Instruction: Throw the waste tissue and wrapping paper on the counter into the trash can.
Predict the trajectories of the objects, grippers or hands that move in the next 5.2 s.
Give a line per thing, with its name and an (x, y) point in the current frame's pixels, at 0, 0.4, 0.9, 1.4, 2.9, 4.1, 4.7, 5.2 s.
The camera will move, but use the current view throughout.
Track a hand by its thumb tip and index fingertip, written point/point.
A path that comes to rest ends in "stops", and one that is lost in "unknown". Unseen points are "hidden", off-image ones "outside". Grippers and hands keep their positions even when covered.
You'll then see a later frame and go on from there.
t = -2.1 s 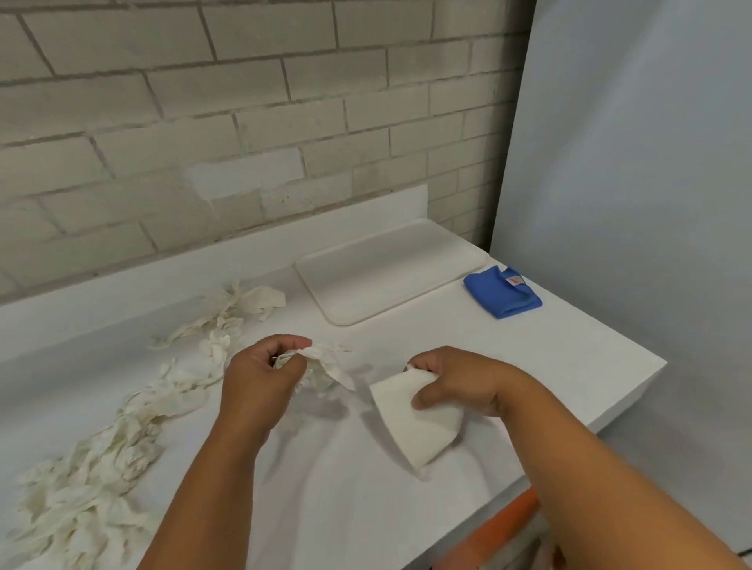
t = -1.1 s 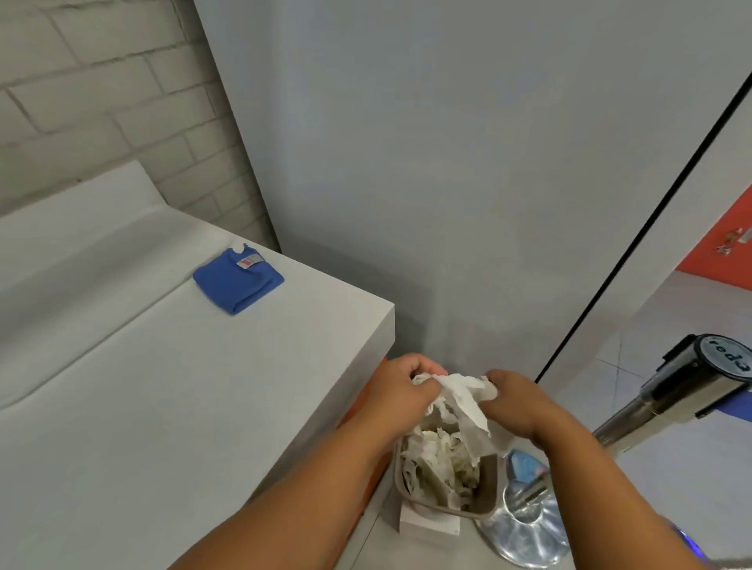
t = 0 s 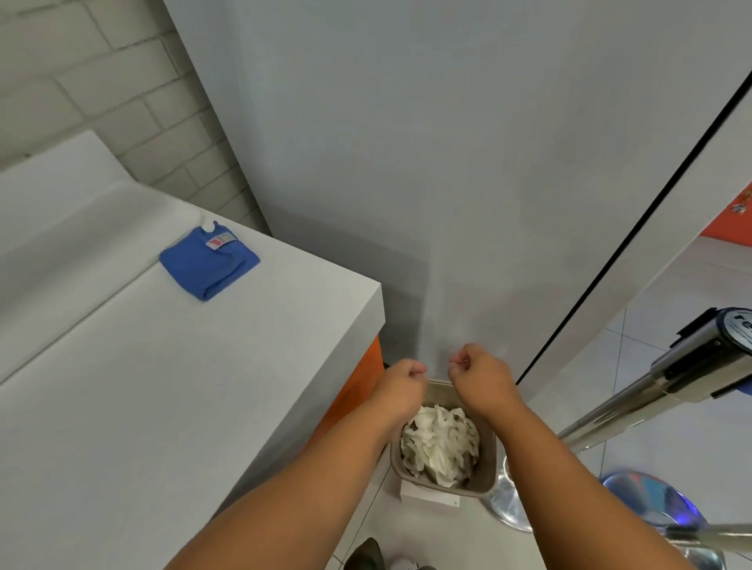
twisted white tissue strip: hidden hidden hidden hidden hidden outside outside (142, 458)
left hand: (422, 374)/(428, 365) (243, 359)/(249, 345) outside outside outside outside outside (73, 418)/(66, 418)
right hand: (456, 363)/(452, 363) (291, 346)/(284, 351) outside outside outside outside outside (193, 405)/(169, 421)

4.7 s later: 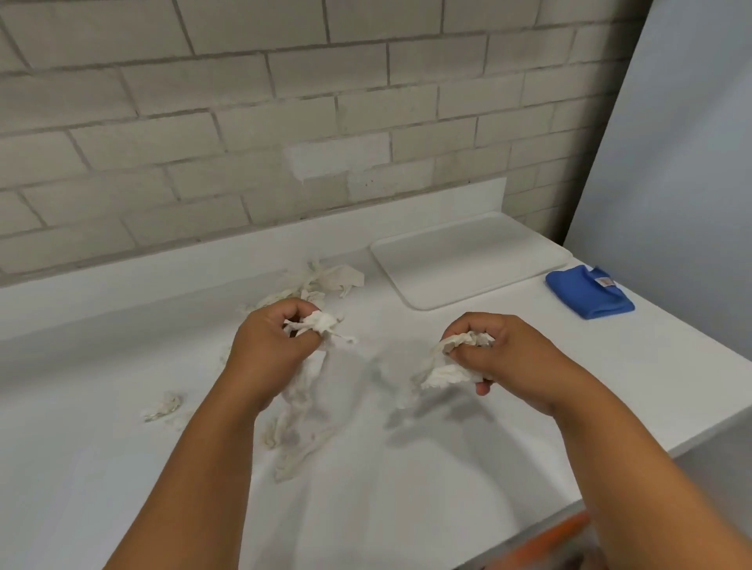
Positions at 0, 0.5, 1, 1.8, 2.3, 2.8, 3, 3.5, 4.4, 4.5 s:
twisted white tissue strip: (449, 364) (725, 401) outside outside hidden hidden hidden hidden hidden hidden
shredded white tissue bunch: (308, 358) (630, 369) outside outside hidden hidden hidden hidden hidden hidden
crumpled white tissue wad: (269, 340) (269, 340) (269, 340) (269, 340) (269, 340) (269, 340) (269, 340) (269, 340) (261, 362) (256, 367)
small twisted white tissue: (162, 408) (162, 408) (162, 408) (162, 408) (162, 408) (162, 408) (162, 408) (162, 408) (210, 401) (209, 396)
left hand: (321, 332)/(325, 329) (598, 352)/(607, 350) outside outside outside (662, 369)/(679, 365) (508, 356)/(521, 350) (300, 384)/(315, 375) (210, 415)/(204, 388) (197, 403)/(201, 394)
right hand: (445, 348)/(441, 352) (702, 388)/(699, 388) outside outside outside outside/(746, 370) (593, 371)/(583, 360) (380, 398)/(369, 376) (242, 396)/(233, 347) (245, 391)/(239, 362)

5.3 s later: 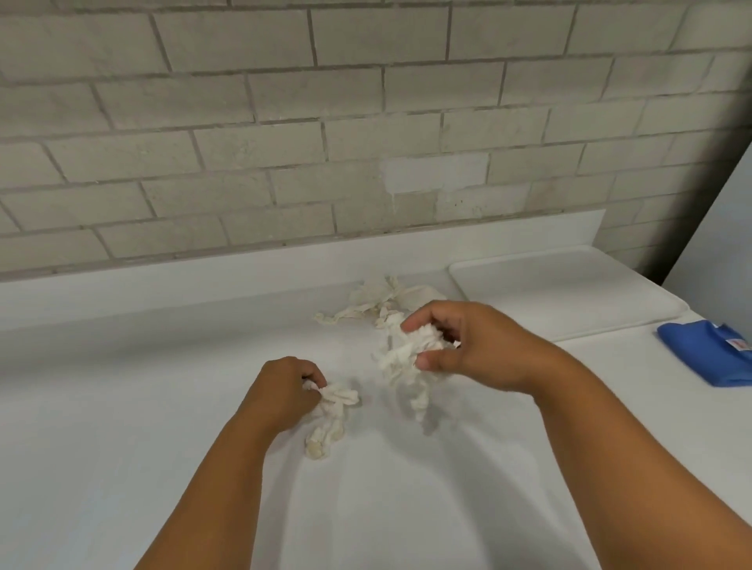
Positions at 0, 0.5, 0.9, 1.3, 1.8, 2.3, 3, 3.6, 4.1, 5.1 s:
crumpled white tissue wad: (411, 358) (449, 386) (441, 447) (501, 452) outside outside outside hidden hidden hidden
small twisted white tissue: (330, 414) (353, 439) (372, 430) (461, 430) outside outside outside hidden hidden hidden
left hand: (312, 391)/(326, 391) (354, 457)/(352, 427) (348, 433)/(362, 432) (436, 427)/(442, 421) (724, 475)/(738, 477) outside outside outside outside (403, 332)/(403, 320)
right hand: (413, 363)/(402, 331) (464, 379)/(461, 368) (436, 474)/(424, 417) (537, 459)/(524, 448) outside outside outside outside outside (482, 369)/(465, 350)

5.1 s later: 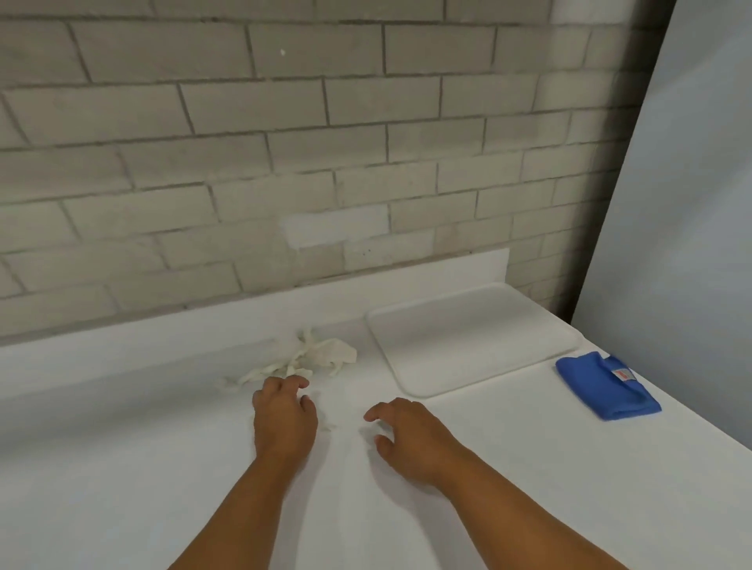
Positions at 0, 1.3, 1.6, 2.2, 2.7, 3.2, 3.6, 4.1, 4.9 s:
stained crumpled white tissue: (308, 357) (296, 424) (292, 420) (284, 415) (274, 419) (272, 426) (268, 424) (276, 429) (274, 412)
tiny white tissue scrap: hidden (257, 385) (257, 385) (257, 385) (257, 385) (257, 385) (257, 385) (257, 385) (249, 401)
left hand: (301, 396)/(303, 382) (262, 425)/(294, 374) (273, 437)/(273, 418) (288, 346)/(298, 337) (289, 369)/(301, 371) (251, 446)/(264, 413) (224, 436)/(228, 425) (272, 455)/(252, 393) (241, 395)/(280, 365)
right hand: (376, 432)/(362, 411) (325, 397)/(314, 402) (282, 468)/(294, 385) (304, 437)/(296, 400) (296, 411)/(284, 394) (300, 440)/(290, 427) (331, 424)/(296, 416) (300, 448)/(290, 436) (278, 425)/(289, 419)

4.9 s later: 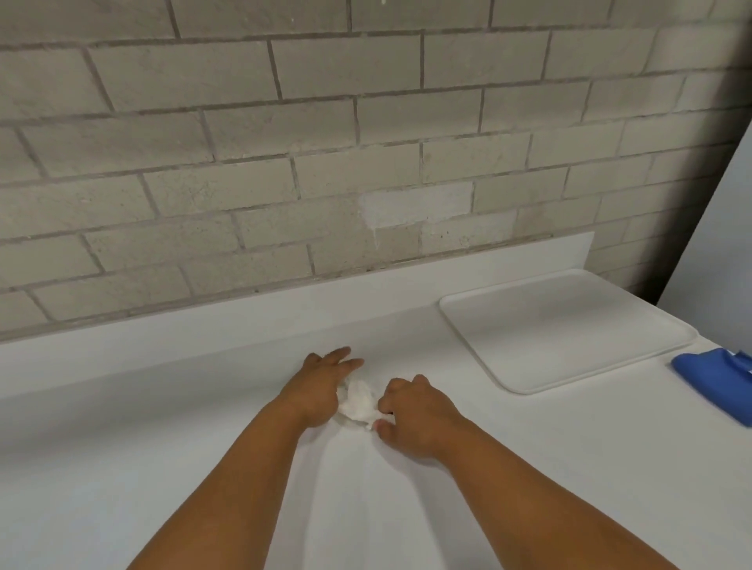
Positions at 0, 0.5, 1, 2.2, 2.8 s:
stained crumpled white tissue: (362, 404) (359, 442) (531, 447) outside outside
tiny white tissue scrap: (340, 392) (335, 402) (451, 408) outside hidden
left hand: (325, 385)/(362, 354) (334, 403)/(344, 406) (450, 410)/(460, 406) outside outside
right hand: (373, 419)/(379, 413) (378, 437)/(364, 431) (545, 449)/(530, 446) outside outside

